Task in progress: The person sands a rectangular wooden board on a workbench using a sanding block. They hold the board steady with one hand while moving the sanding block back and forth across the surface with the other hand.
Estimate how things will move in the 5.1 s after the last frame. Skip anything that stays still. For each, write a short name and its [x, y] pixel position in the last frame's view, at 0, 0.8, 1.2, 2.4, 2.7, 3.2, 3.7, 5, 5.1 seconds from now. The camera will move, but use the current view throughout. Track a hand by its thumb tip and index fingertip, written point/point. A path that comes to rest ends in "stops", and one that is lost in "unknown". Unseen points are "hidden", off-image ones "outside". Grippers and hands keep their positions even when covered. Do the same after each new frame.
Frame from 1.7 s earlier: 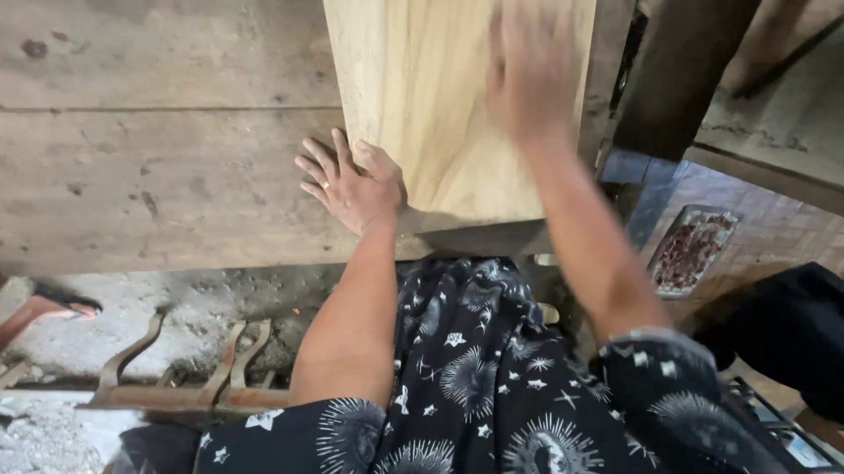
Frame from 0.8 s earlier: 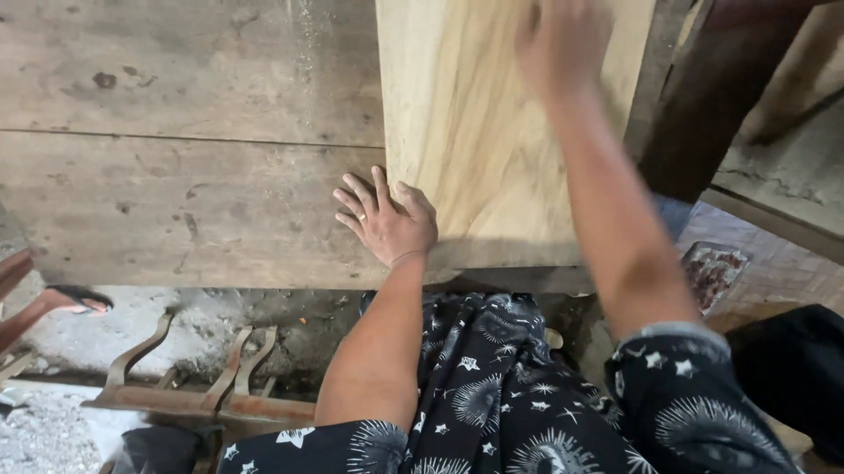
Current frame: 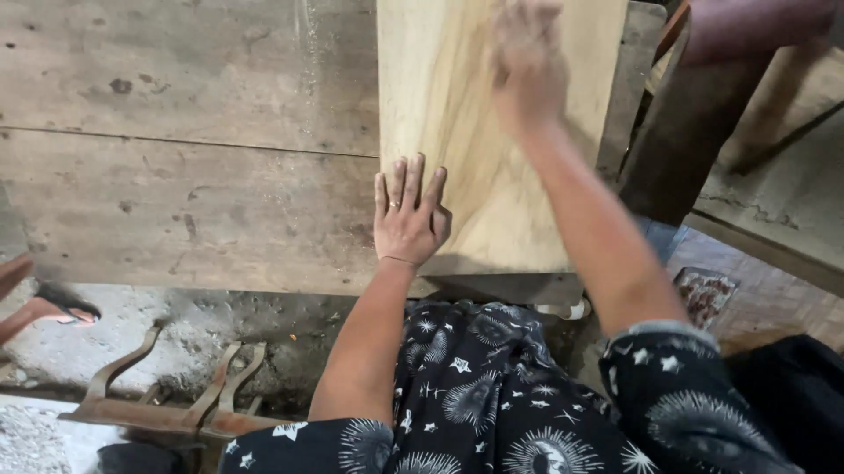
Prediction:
reddish-brown sanding block: [529, 26] [530, 36] [527, 218] [540, 152] [544, 133] [542, 116] [554, 10] [558, 13] outside
right hand: [502, 62]/[494, 18] [517, 66]/[504, 10] [504, 232]/[495, 209] unknown

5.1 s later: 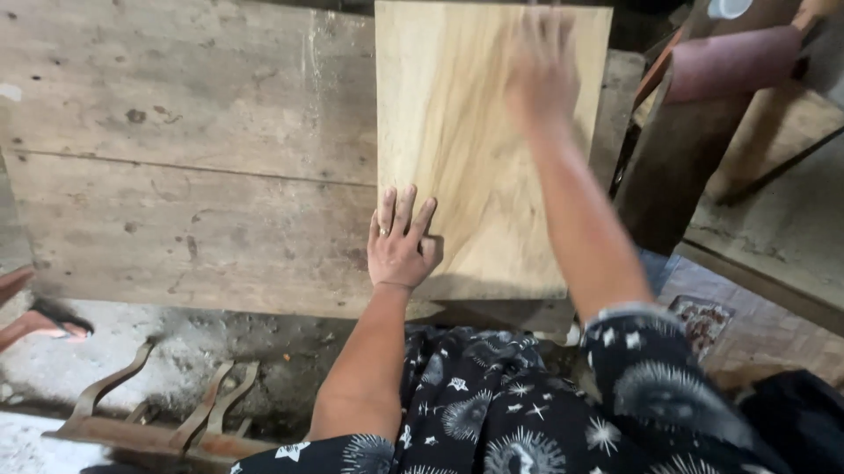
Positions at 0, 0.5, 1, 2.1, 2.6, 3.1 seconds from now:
reddish-brown sanding block: [545, 36] [568, 102] [587, 62] [608, 70] [618, 48] hidden
right hand: [533, 63]/[523, 4] [558, 115]/[549, 81] [571, 76]/[570, 35] [594, 87]/[588, 36] [599, 56]/[598, 45] unknown

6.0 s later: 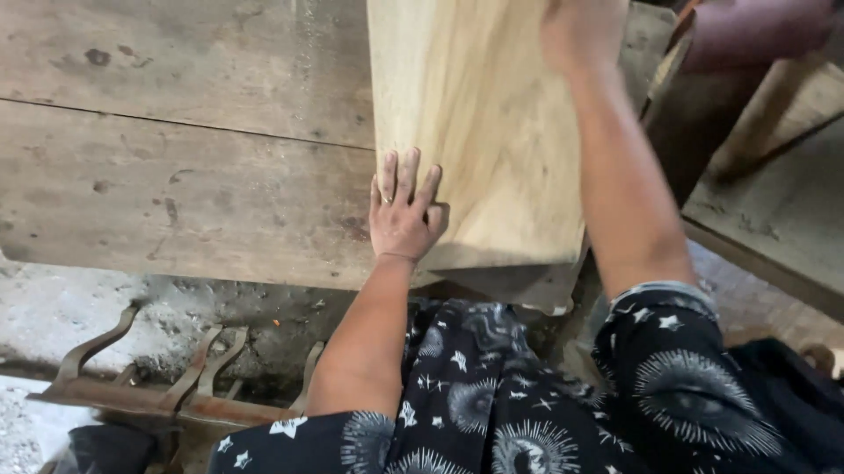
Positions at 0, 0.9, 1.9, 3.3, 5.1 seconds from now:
left hand: [430, 201]/[443, 165] [431, 197]/[444, 160] [430, 194]/[435, 158] [393, 178]/[356, 153] [350, 181]/[361, 151]
right hand: [556, 10]/outside [512, 17]/outside unknown

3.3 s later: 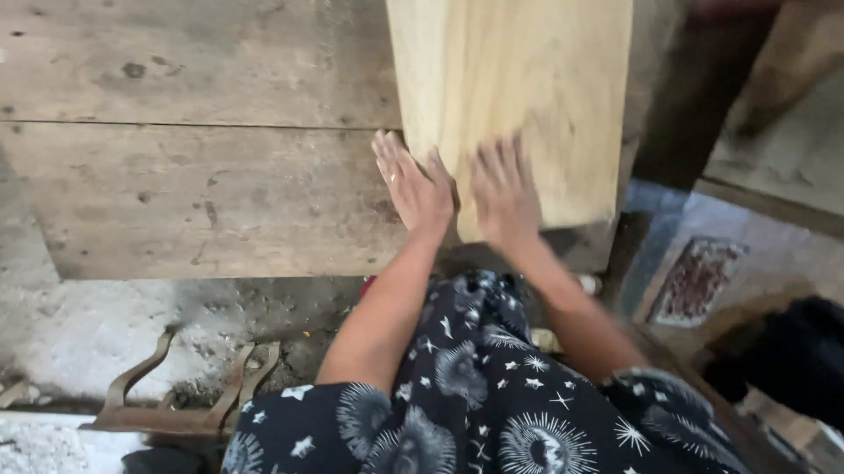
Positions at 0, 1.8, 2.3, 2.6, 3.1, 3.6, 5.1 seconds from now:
reddish-brown sanding block: [501, 161] hidden [469, 220] [435, 18] [436, 164] hidden [437, 110]
left hand: [429, 154]/[390, 136] [391, 158]/[395, 132] [400, 158]/[400, 132] [401, 157]/[397, 132] [442, 219]/[399, 173] [459, 215]/[394, 170] [462, 147]/[448, 110]

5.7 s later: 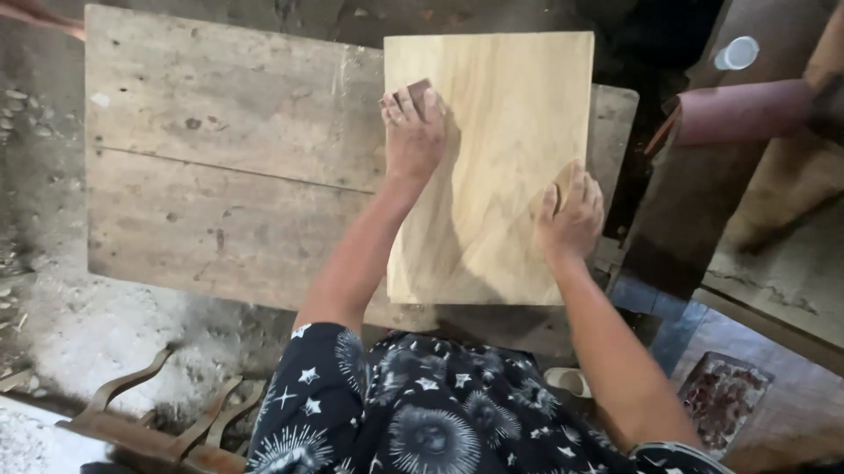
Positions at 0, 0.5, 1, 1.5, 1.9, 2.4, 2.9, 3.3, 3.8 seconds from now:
reddish-brown sanding block: [413, 101] [412, 290] [405, 166] [403, 257] [402, 235] [409, 158] [407, 313] [408, 203] [421, 274]
left hand: [431, 113]/[427, 93] [424, 313]/[421, 282] [417, 183]/[410, 160] [397, 271]/[418, 246] [372, 238]/[410, 225] [417, 167]/[407, 146] [397, 330]/[410, 304] [398, 220]/[406, 193] [397, 288]/[421, 260]

